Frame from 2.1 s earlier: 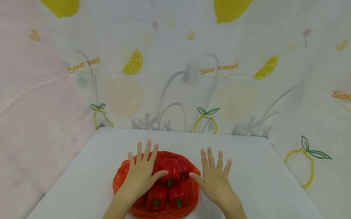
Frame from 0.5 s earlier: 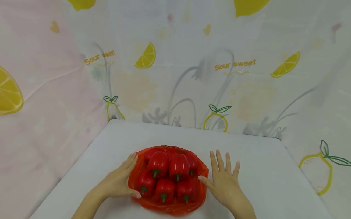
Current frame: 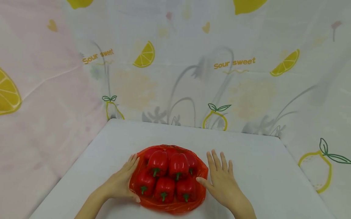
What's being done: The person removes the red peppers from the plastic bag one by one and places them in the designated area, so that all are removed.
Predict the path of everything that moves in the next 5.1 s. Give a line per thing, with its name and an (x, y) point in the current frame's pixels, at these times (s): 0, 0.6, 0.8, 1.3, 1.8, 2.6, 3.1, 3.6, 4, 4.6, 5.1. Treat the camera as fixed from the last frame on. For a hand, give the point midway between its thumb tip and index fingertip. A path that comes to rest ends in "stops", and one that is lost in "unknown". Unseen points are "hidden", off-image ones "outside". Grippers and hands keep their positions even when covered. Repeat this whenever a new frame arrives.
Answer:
red bell pepper: (179, 165) (179, 165) (179, 165) (179, 165) (179, 164) (178, 165) (183, 164) (192, 161) (201, 158) (217, 153) (225, 151)
right hand: (199, 165) (181, 166) (176, 163) (174, 161) (172, 161) (170, 165) (175, 165) (184, 162) (193, 158) (210, 153) (217, 150)

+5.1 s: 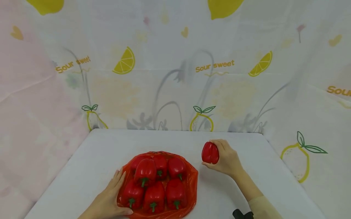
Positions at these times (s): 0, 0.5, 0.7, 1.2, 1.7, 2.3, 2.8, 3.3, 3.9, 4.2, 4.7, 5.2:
right hand: (204, 152) (204, 151) (204, 151) (205, 150) (204, 148) (196, 149) (177, 159) (158, 170) (141, 168) (138, 166) (139, 170) (143, 170)

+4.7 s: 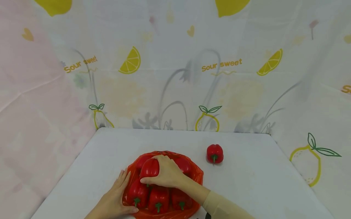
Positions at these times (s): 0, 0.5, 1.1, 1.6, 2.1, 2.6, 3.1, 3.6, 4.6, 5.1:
red bell pepper: (150, 171) (155, 170) (163, 170) (171, 169) (181, 170) (199, 169) (208, 170) (216, 173) stops
right hand: (144, 170) (148, 169) (155, 169) (165, 169) (174, 169) (191, 169) (202, 171) (211, 174) (210, 172) (211, 170)

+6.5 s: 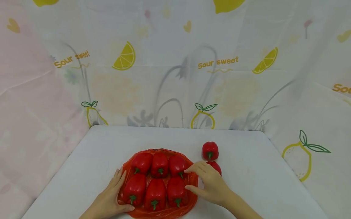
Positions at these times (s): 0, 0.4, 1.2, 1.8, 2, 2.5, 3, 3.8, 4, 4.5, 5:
red bell pepper: (177, 191) (177, 191) (176, 191) (175, 191) (177, 188) (182, 182) (191, 179) (205, 181) (209, 183) (215, 189) (215, 199)
right hand: (182, 180) (172, 188) (162, 191) (163, 193) (166, 188) (173, 182) (182, 179) (195, 182) (198, 184) (205, 189) (205, 202)

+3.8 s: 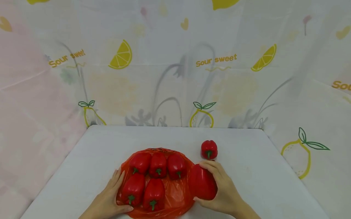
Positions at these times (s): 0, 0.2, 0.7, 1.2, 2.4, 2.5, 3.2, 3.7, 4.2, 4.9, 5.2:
red bell pepper: (202, 182) (207, 184) (213, 190) (214, 200) stops
right hand: (194, 182) (197, 184) (204, 188) (203, 202) (193, 189) (191, 187) (182, 180) (162, 185) (148, 192) (141, 196) (144, 195)

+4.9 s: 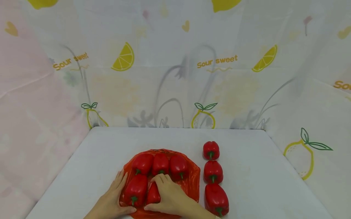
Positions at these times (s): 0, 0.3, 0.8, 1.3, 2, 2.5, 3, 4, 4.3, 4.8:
red bell pepper: (155, 194) (156, 194) (164, 187) (173, 181) (186, 177) (200, 175) (213, 173) (227, 164) (231, 156) (228, 153)
right hand: (144, 196) (146, 196) (156, 186) (165, 182) (179, 178) (194, 174) (208, 172) (222, 163) (226, 155) (222, 152)

